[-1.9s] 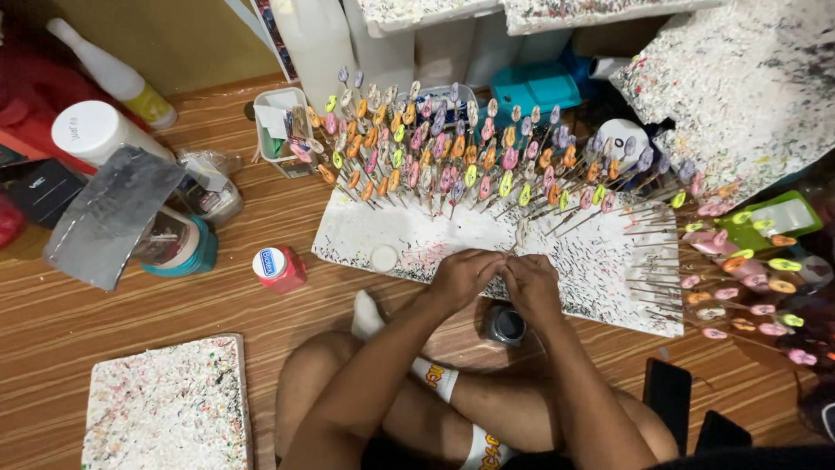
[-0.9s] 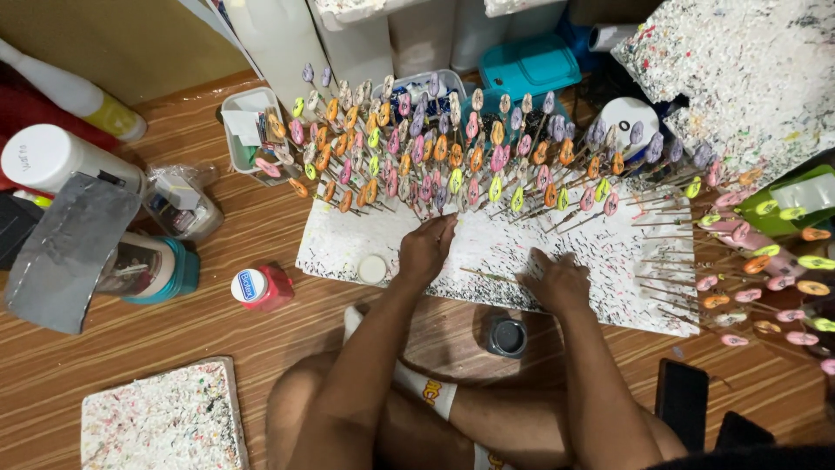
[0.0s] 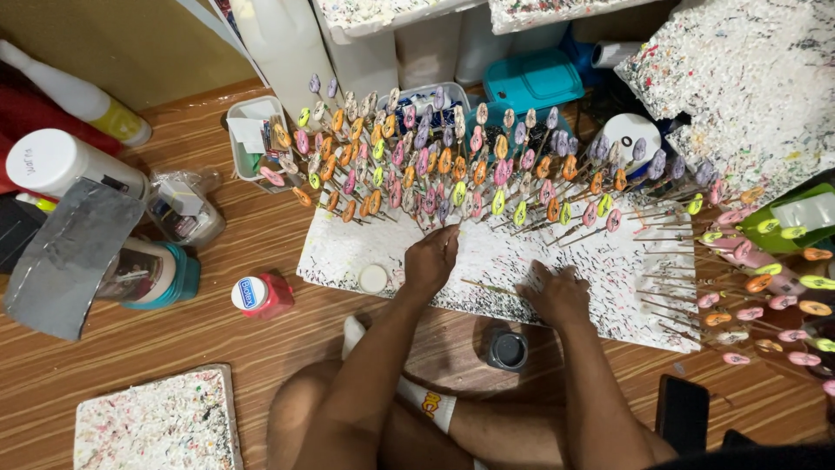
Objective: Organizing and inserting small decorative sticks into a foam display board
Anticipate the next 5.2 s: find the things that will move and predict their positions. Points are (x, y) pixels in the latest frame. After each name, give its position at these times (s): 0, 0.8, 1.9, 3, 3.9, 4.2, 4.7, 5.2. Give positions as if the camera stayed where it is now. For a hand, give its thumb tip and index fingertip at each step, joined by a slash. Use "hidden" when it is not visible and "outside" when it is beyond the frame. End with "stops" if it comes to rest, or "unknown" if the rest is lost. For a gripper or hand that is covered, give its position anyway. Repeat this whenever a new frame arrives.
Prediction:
neon yellow-topped decorative stick: (711, 236) (711, 236) (711, 236) (706, 245) (553, 261) (508, 266) (467, 246) (397, 219)
left hand: (454, 234)/(459, 227) (459, 238)/(460, 230) (488, 280)/(484, 266) (484, 287)/(485, 280) (487, 294)/(491, 279) (495, 292)/(500, 276) (460, 260)/(463, 256) (402, 233)/(402, 231)
right hand: (522, 286)/(537, 264) (528, 286)/(541, 266) (634, 248)/(648, 247) (656, 247)/(653, 238) (530, 278)/(526, 275) (500, 285)/(495, 284) (502, 284)/(502, 264) (507, 284)/(513, 262)

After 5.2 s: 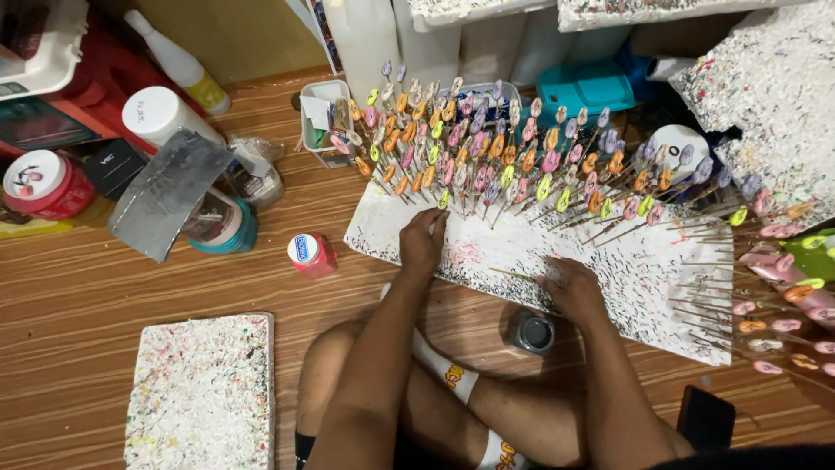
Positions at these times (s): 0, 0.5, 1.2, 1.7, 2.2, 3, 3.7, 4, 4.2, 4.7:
neon yellow-topped decorative stick: (444, 198) (447, 203) (444, 200) (447, 199) (453, 197) (465, 203) stops
left hand: (445, 216)/(444, 214) (447, 216)/(449, 215) (446, 217)/(448, 216) (448, 219)/(449, 217) (454, 221)/(450, 215) (509, 289)/(509, 270) (524, 286)/(527, 269) (529, 286)/(531, 268) stops
right hand: (539, 279)/(548, 259) (539, 283)/(545, 263) (537, 284)/(544, 264) (537, 284)/(544, 265) (551, 282)/(554, 263) (637, 293)/(644, 283) (672, 264)/(675, 259) (689, 245)/(701, 242) (690, 233)/(700, 227) (715, 230)/(708, 221)

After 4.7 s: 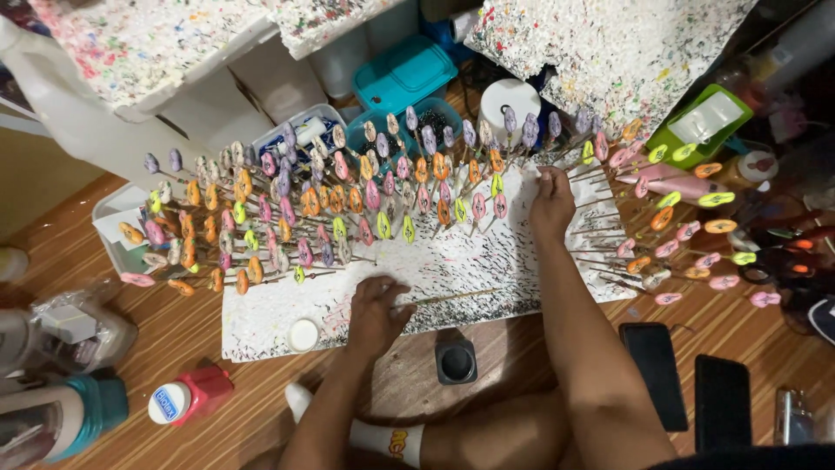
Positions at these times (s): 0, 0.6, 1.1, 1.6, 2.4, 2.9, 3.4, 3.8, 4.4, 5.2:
pink-topped decorative stick: (600, 146) (539, 226) (429, 283) (399, 285) (355, 250) (361, 246) (364, 242) (365, 240) (371, 239) (372, 238)
left hand: (414, 310)/(409, 291) (406, 320)/(399, 296) (398, 331)/(397, 309) (398, 306)/(399, 298) (363, 271)/(367, 263) (366, 268)/(368, 258) stops
right hand: (548, 175)/(539, 170) (506, 242)/(499, 235) (423, 304)/(417, 298) (418, 304)/(410, 295) (460, 295)/(467, 263) stops

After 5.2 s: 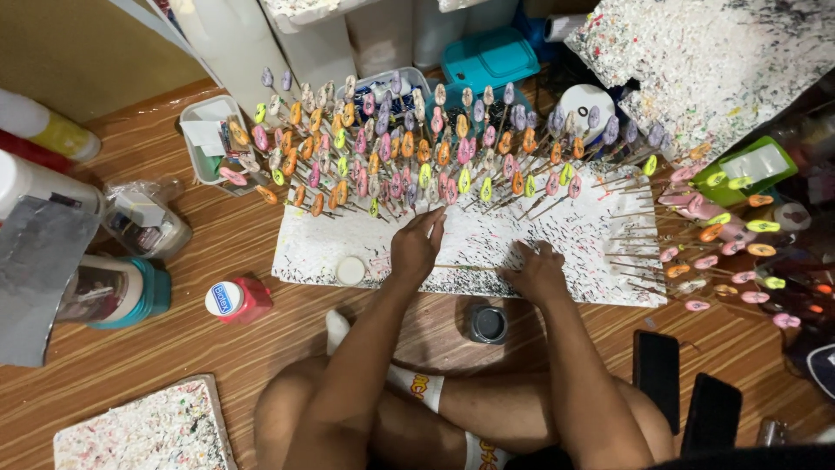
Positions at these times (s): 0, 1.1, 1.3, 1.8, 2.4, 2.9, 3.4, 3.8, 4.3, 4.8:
light pink-topped decorative stick: hidden (678, 250) (678, 250) (678, 250) (668, 242) (664, 234) (599, 231) (519, 224) (484, 206) (474, 204)
left hand: (441, 220)/(445, 209) (450, 293)/(450, 261) (447, 296)/(448, 265) (450, 299)/(447, 270) (449, 299)/(449, 270) (447, 298)/(447, 269) (445, 286)/(444, 256) (453, 265)/(453, 247) (445, 262)/(443, 243) (446, 260)/(443, 242)
right hand: (503, 272)/(519, 246) (526, 272)/(538, 254) (556, 264)/(566, 259) (611, 250)/(635, 252) (634, 247)/(629, 237) (632, 243)/(627, 235) (568, 243)/(563, 232) (498, 238)/(489, 230) (466, 218)/(461, 220) (461, 217)/(454, 215)

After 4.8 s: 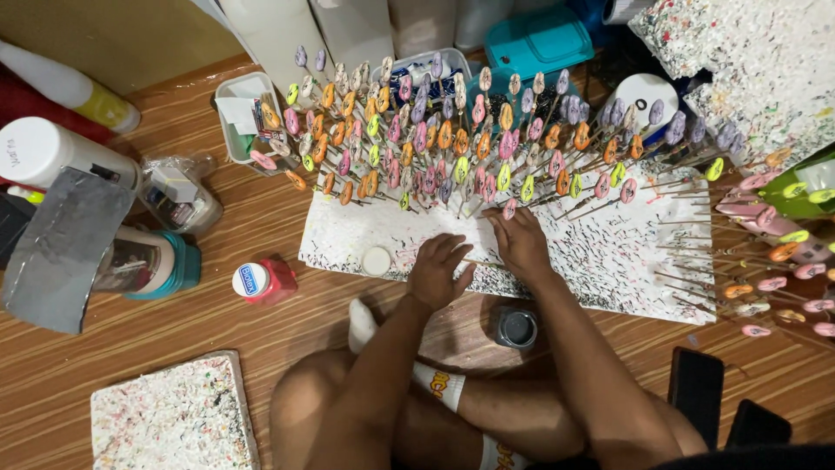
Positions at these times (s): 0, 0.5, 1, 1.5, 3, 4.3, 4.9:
light pink-topped decorative stick: (510, 208) (493, 205) (491, 204) (494, 209) (503, 207) stops
orange-topped decorative stick: (737, 291) (737, 291) (737, 291) (737, 291) (737, 291) (736, 268) (581, 227)
left hand: (474, 265)/(472, 245) (472, 264)/(471, 244) (473, 263)/(470, 244) (473, 265)/(471, 245) (482, 295)/(471, 266) (484, 285)/(469, 247) (479, 287)/(467, 242)
right hand: (494, 220)/(486, 218) (485, 221)/(477, 218) (484, 221)/(476, 219) (486, 224)/(478, 219) (668, 272)/(680, 274) (690, 266)/(683, 259) (543, 234)/(537, 235)

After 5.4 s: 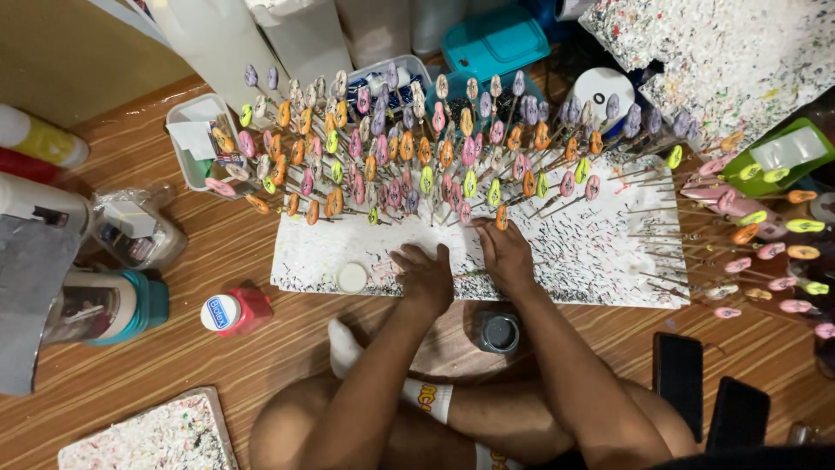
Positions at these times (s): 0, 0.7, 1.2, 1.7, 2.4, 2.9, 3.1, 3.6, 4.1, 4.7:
orange-topped decorative stick: (501, 217) (493, 223) (488, 221) (486, 218) (487, 216) (485, 215) (484, 215) (491, 219) (496, 222) (508, 222)

